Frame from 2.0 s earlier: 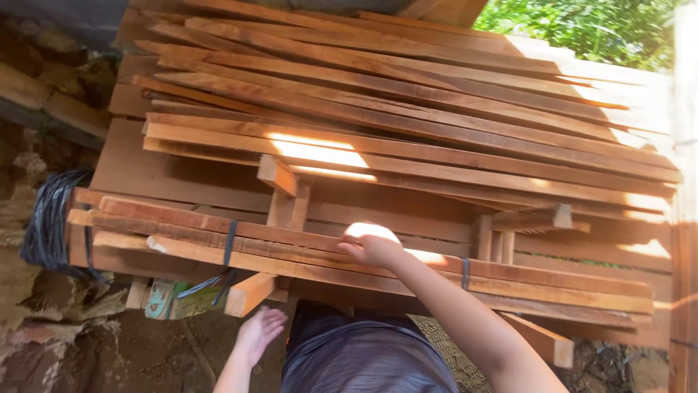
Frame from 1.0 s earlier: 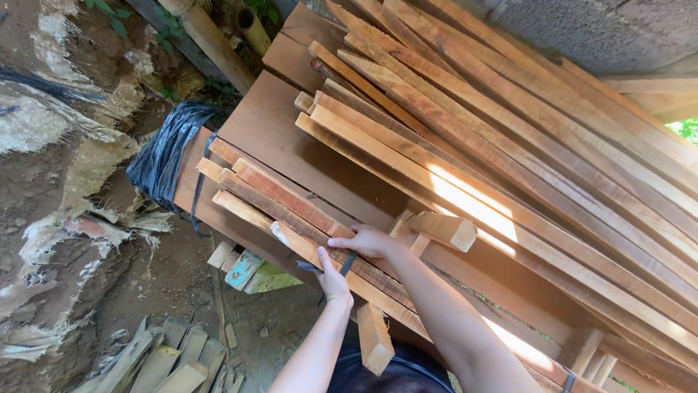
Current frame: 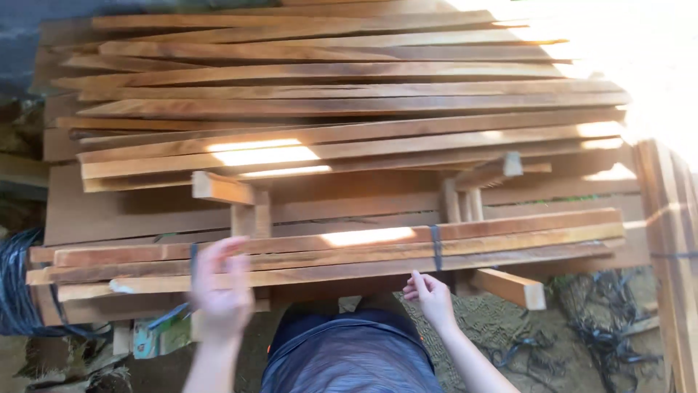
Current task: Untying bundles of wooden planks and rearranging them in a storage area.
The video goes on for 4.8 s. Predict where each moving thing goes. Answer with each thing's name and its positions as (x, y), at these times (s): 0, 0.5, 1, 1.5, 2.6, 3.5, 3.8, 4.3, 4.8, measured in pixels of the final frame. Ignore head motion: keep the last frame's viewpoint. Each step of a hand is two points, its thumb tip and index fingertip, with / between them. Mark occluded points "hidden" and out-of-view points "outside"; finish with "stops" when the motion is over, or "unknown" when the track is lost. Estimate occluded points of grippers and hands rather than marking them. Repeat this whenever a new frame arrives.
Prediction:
tied bundle of wooden planks: (327, 258) (371, 251) (376, 250) (381, 253) (338, 257) (319, 267) (325, 276) (332, 274) (359, 262)
left hand: (240, 257)/(236, 239) (432, 259)/(422, 217) (427, 264)/(422, 218) (425, 272)/(422, 221) (325, 265)/(311, 233) (311, 285)/(304, 250) (310, 289)/(308, 254) (325, 290)/(309, 256) (443, 227)/(426, 231)
right hand: (417, 275)/(409, 285) (428, 245)/(427, 269) (435, 238)/(419, 247) (456, 236)/(424, 243) (362, 260)/(380, 228) (381, 280)/(386, 245) (382, 289)/(381, 244) (376, 286)/(382, 249) (449, 274)/(455, 275)

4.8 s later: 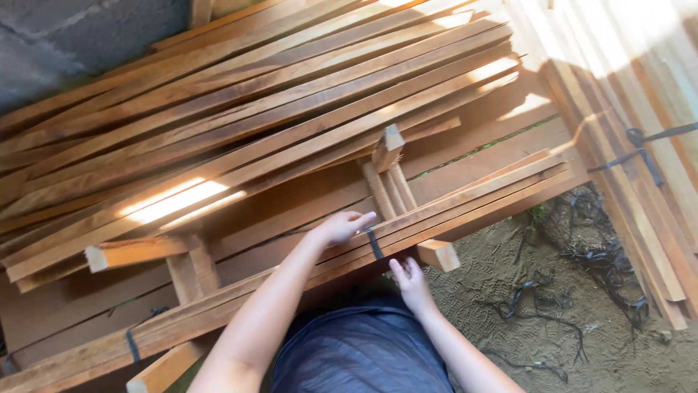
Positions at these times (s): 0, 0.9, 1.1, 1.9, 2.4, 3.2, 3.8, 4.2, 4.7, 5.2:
tied bundle of wooden planks: (292, 278) (295, 296) (290, 298) (268, 304) (236, 317) (253, 311) (251, 299) (251, 276) (275, 265) (287, 290)
left hand: (374, 216)/(368, 222) (390, 224)/(367, 240) (390, 229)/(368, 243) (220, 338)/(245, 324) (176, 319)/(223, 304) (173, 322)/(228, 318) (191, 324)/(224, 312) (200, 288)/(229, 291) (242, 252)/(241, 263) (252, 280)/(252, 285)
right hand: (390, 260)/(406, 256) (407, 218)/(385, 227) (414, 221)/(384, 226) (240, 319)/(249, 288) (202, 333)/(237, 308) (279, 311)/(296, 289) (273, 301)/(299, 270) (289, 283)/(271, 237) (323, 234)/(329, 231) (308, 263)/(335, 252)

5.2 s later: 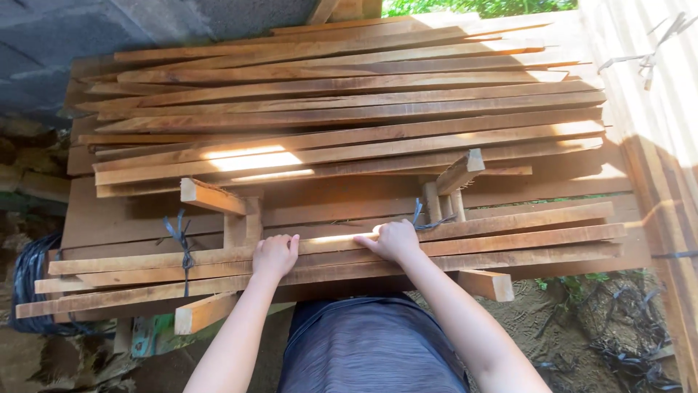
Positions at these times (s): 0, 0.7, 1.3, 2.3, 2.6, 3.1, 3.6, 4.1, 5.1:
tied bundle of wooden planks: (325, 259) (329, 259) (343, 248) (347, 247) (322, 248) (285, 261) (271, 258) (282, 262) (331, 328)
left hand: (296, 239)/(291, 245) (307, 287)/(304, 237) (354, 240)/(344, 226) (431, 230)/(404, 223) (353, 258)/(352, 257) (222, 254)/(251, 272) (223, 254)/(250, 269) (230, 269)/(264, 274) (214, 358)/(260, 307)
right hand: (358, 238)/(381, 240) (368, 287)/(369, 235) (415, 271)/(408, 273) (450, 231)/(436, 233) (398, 270)/(391, 277) (275, 255)/(304, 243) (261, 248)/(287, 245) (328, 258)/(337, 249) (415, 352)/(430, 283)

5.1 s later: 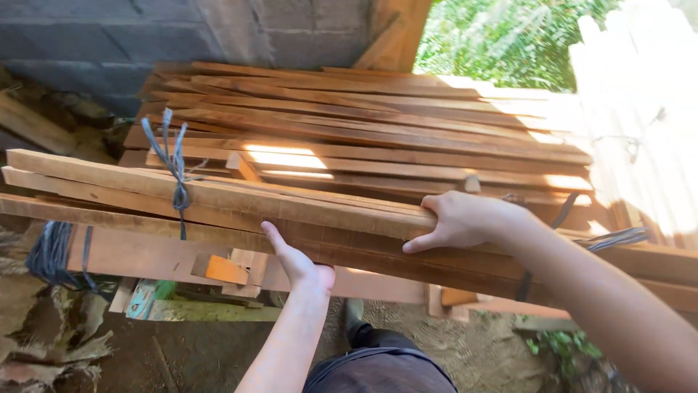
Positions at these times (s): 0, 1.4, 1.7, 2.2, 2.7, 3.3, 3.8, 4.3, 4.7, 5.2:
tied bundle of wooden planks: (344, 231) (653, 271) (659, 234) (642, 213) (642, 218) (649, 222) (623, 218) (627, 218) (639, 223) (638, 230)
left hand: (257, 217)/(288, 219) (663, 201)/(614, 217) (661, 168)/(626, 184) (667, 152)/(629, 165) outside/(631, 175) (668, 176)/(622, 187) (635, 197)/(616, 210) (651, 201)/(619, 212) (681, 213)/(628, 219) (685, 209)/(630, 213)
right hand: (408, 253)/(427, 220) outside/(684, 349) outside/(690, 298) outside/(674, 264) (667, 247)/(642, 262) (628, 261)/(666, 260) (624, 261)/(664, 246) (622, 263)/(666, 247) (624, 269)/(669, 254) (619, 272)/(656, 260)

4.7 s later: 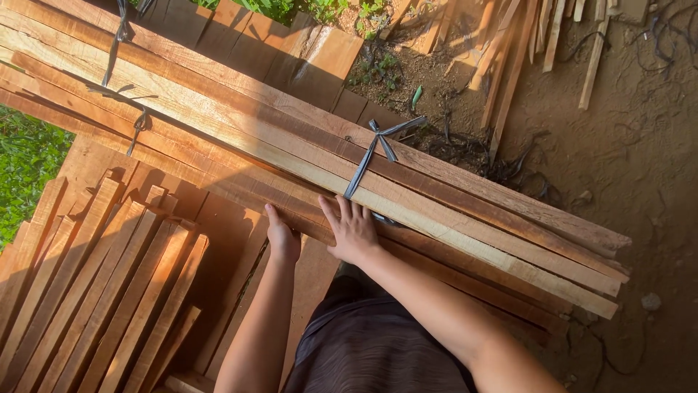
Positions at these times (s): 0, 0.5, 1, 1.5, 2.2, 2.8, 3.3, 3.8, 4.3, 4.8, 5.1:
tied bundle of wooden planks: (284, 203) (294, 198) (300, 197) (311, 183) (323, 160) (310, 133) stops
single long wooden plank: (131, 344) (131, 344) (131, 344) (131, 344) (131, 344) (131, 344) (131, 344) (131, 344) (131, 344) (131, 344) outside
left hand: (266, 196)/(279, 208) (262, 183)/(274, 196) (270, 190)/(283, 198) (288, 170)/(288, 179) (330, 177)/(304, 169) (265, 276)/(239, 269) outside outside outside outside outside
right hand: (331, 247)/(319, 193) (335, 242)/(326, 206) (350, 238)/(327, 208) (344, 220)/(340, 180) (362, 196)/(355, 156) (311, 252)/(295, 224) outside/(203, 386) outside outside outside (247, 391)/(223, 382)

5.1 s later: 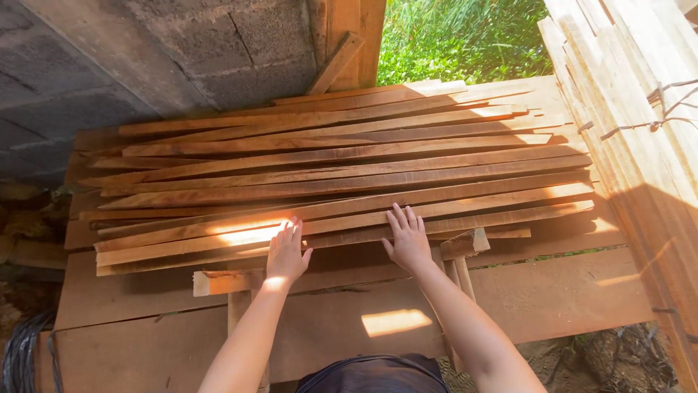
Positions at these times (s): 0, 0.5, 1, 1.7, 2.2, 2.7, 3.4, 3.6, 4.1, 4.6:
single long wooden plank: (347, 222) (351, 231) (346, 215) (357, 280) (353, 264) (349, 289) (351, 328) (353, 326) (349, 327) (353, 321)
left hand: (311, 251)/(300, 222) (309, 256)/(302, 228) (286, 239)/(285, 220) (322, 292)/(311, 281) (314, 278)/(309, 261) (317, 297)/(306, 288) (323, 342)/(313, 334) (323, 344)/(314, 332) (316, 353)/(305, 341) (332, 345)/(329, 326)
right hand: (384, 242)/(389, 213) (386, 248)/(390, 216) (402, 231)/(402, 212) (377, 287)/(384, 272) (370, 271)/(375, 251) (367, 297)/(379, 284) (368, 341)/(387, 328) (370, 341)/(386, 326) (384, 345)/(391, 328) (373, 340)/(381, 323)

